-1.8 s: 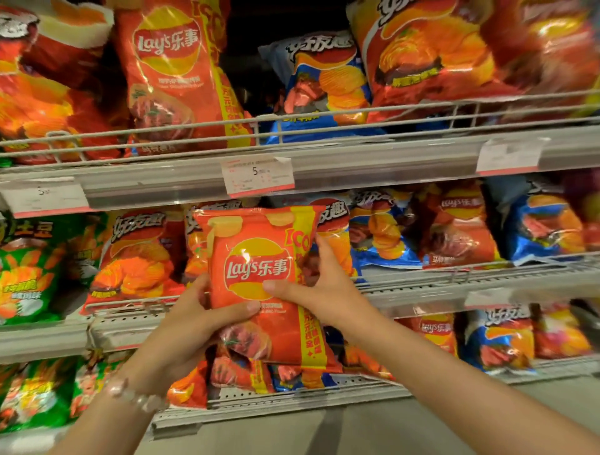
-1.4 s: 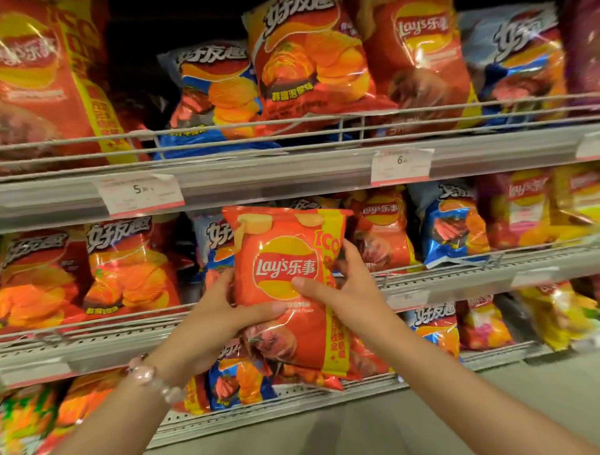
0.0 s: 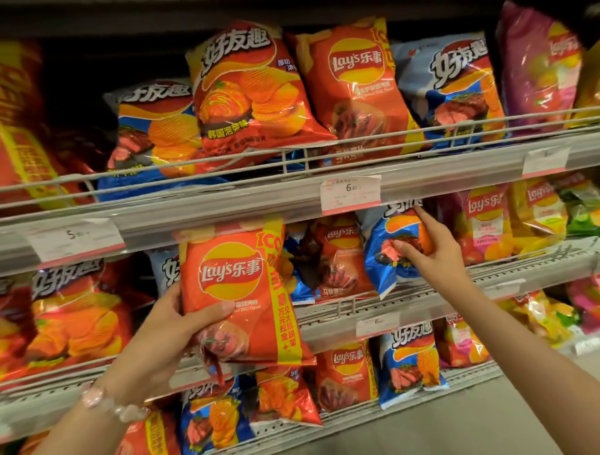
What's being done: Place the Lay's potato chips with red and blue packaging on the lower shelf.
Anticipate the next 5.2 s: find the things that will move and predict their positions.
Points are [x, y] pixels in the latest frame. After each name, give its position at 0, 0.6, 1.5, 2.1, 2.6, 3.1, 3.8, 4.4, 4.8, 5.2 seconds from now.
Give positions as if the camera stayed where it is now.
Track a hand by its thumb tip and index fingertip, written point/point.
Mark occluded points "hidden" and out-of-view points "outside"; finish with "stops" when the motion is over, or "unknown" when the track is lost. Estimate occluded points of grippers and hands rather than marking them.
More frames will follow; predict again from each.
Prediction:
red Lay's chip bag: [239, 293] [184, 310] [316, 286] [424, 235] [417, 228] [406, 234] [404, 230] [406, 238] stops
blue Orion steak chip bag: [396, 244] [273, 268] [280, 267] stops
left hand: [232, 324]/[224, 279] [156, 355]/[174, 298] [318, 302]/[295, 266] [326, 330]/[313, 249] [312, 333]/[303, 259] [311, 333]/[301, 261] [308, 332]/[302, 267] [313, 334]/[306, 289] outside/[304, 381] [290, 420]/[297, 365]
right hand: [395, 243]/[416, 207] [265, 264]/[289, 223] [314, 277]/[343, 239] [432, 215]/[452, 203] [427, 207]/[438, 196] [418, 224]/[432, 219] [412, 240]/[439, 224] [412, 276]/[434, 245] [408, 357]/[429, 330] [393, 361]/[431, 326]

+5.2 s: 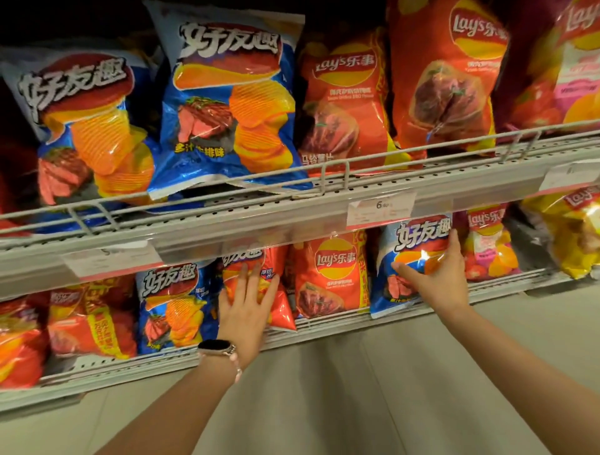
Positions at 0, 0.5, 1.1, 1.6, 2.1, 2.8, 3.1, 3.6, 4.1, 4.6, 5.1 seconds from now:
blue Orion steak chip bag: [412, 261] [409, 272] [334, 290] [300, 291] [248, 292] [226, 295] [230, 297] stops
orange-red Orion kimchi chip bag: [255, 286] [255, 286] [252, 287] [181, 302] [136, 323] [110, 334] [112, 336] [149, 324] [162, 322] [134, 324] [67, 322]
red Lay's chip bag with yellow stripe: [92, 321] [92, 321] [92, 321] [92, 321] [92, 321] [92, 321] [92, 321] [92, 321] [98, 314] [43, 334] outside
left hand: [264, 323]/[272, 266] [274, 331]/[277, 268] [273, 295]/[230, 264] [202, 308]/[159, 278] [153, 327]/[102, 292] [134, 343]/[86, 306] [135, 345]/[92, 305] [89, 324]/[35, 310] [111, 326]/[66, 317] [50, 348]/[5, 324] outside
right hand: [394, 266]/[450, 228] [393, 270]/[448, 237] [316, 294]/[374, 255] [283, 282]/[342, 241] [229, 283]/[279, 246] [202, 285]/[249, 251] [99, 338]/[148, 279] [149, 319]/[192, 263] [158, 319]/[205, 264] [132, 316]/[180, 271] [58, 307]/[95, 300]

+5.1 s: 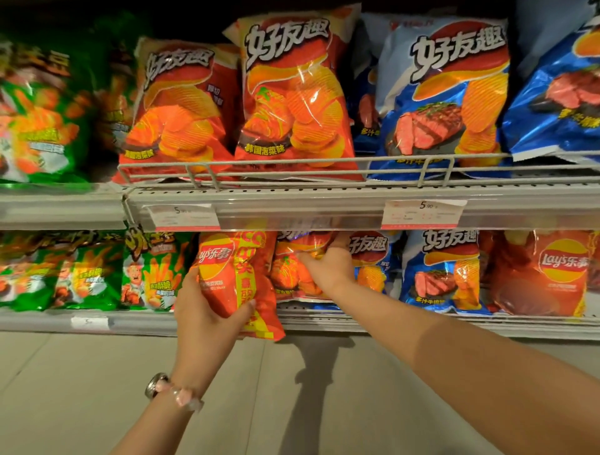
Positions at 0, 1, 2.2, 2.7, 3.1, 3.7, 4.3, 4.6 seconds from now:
red Lay's chip bag with yellow stripe: [236, 281] [396, 284] outside outside outside hidden hidden hidden
left hand: [256, 303]/[212, 264] [419, 322]/[359, 260] [502, 206]/outside [508, 201]/outside outside outside outside outside
right hand: [295, 250]/[318, 251] [380, 271]/[412, 245] outside outside outside unknown

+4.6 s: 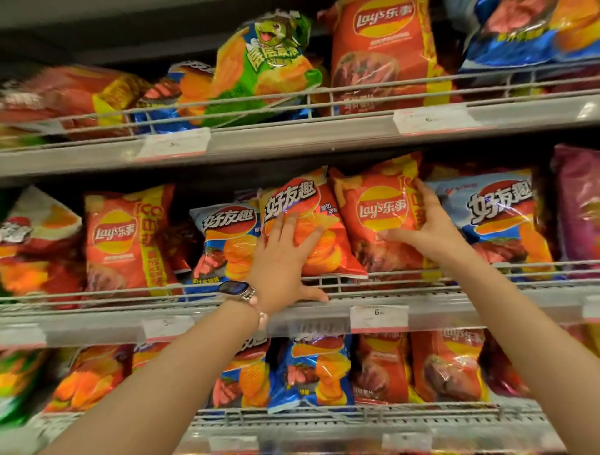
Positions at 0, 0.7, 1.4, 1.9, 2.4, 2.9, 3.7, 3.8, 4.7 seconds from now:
red Lay's chip bag: [384, 220] [420, 209] [348, 226] [332, 218] [301, 225] [223, 217] [216, 232] [213, 237] hidden
blue Orion steak chip bag: [225, 246] [225, 246] [218, 230] [194, 231] [169, 238] [89, 249] [95, 252] [94, 252] [96, 258]
left hand: [329, 295]/[322, 220] [249, 241]/[216, 203] [211, 219]/[199, 230] [183, 214]/[172, 231] [147, 228]/[144, 240] [67, 248]/[74, 235] [81, 254]/[91, 239] [83, 256]/[91, 240] [32, 266]/outside
right hand: [380, 232]/[412, 179] [415, 195]/[445, 153] [341, 215]/[383, 169] [325, 202]/[370, 161] [291, 213]/[339, 168] [210, 214]/[264, 174] [196, 245]/[240, 204] [194, 238]/[238, 204] [80, 266]/[147, 210]

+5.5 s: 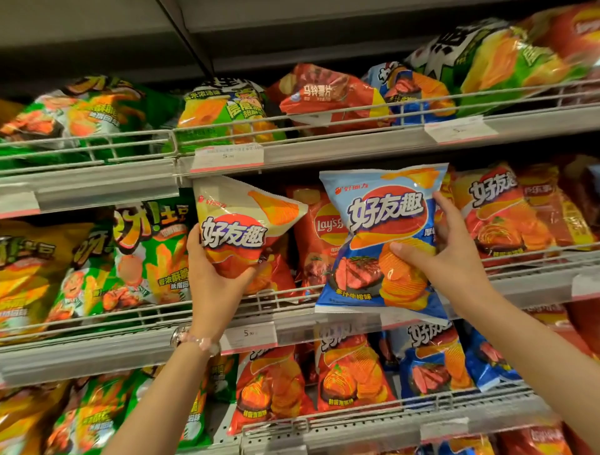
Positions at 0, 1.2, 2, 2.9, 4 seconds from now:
blue Orion steak chip bag: [384, 239] [341, 241] [402, 227] [436, 224] [462, 235]
crumpled orange and cream Orion chip bag: [244, 239] [186, 242] [250, 236] [243, 246] [243, 246]
red Lay's chip bag with yellow stripe: [323, 236] [323, 236] [323, 236] [323, 236] [324, 220]
left hand: [264, 262]/[205, 220] [211, 279]/[142, 236] [254, 266]/[213, 227] [360, 250]/[299, 205] [328, 229]/[287, 189]
right hand: [391, 245]/[430, 191] [343, 238]/[377, 186] [404, 227]/[443, 172] [446, 228]/[486, 172] [469, 234]/[515, 180]

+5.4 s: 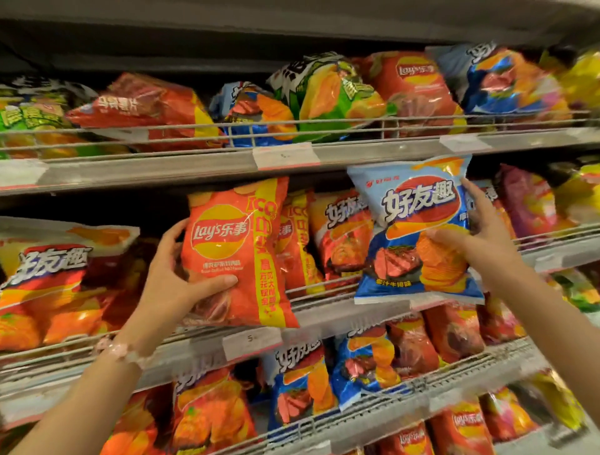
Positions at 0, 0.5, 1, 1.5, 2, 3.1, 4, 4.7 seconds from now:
blue Orion steak chip bag: [417, 230] [486, 215] [507, 212] [530, 212] [520, 218] [481, 227] [463, 222] [396, 233]
red Lay's chip bag with yellow stripe: [236, 255] [339, 232] [504, 203] [488, 197] [515, 202] [558, 195] stops
orange-red Orion kimchi chip bag: [342, 235] [342, 235] [342, 235] [342, 235] [342, 235] [361, 214] [350, 240] [186, 243]
left hand: [236, 286]/[195, 219] [311, 279]/[254, 215] [435, 240]/[363, 192] [445, 223]/[393, 181] [454, 226]/[398, 192] [379, 219]/[338, 179] [368, 246]/[306, 192] [209, 254]/[153, 203]
right hand: [427, 231]/[459, 180] [491, 217]/[518, 172] [512, 209]/[533, 164] [542, 212]/[572, 173] [531, 215]/[561, 176] [484, 227]/[510, 180] [466, 218]/[488, 174] [401, 226]/[413, 184]

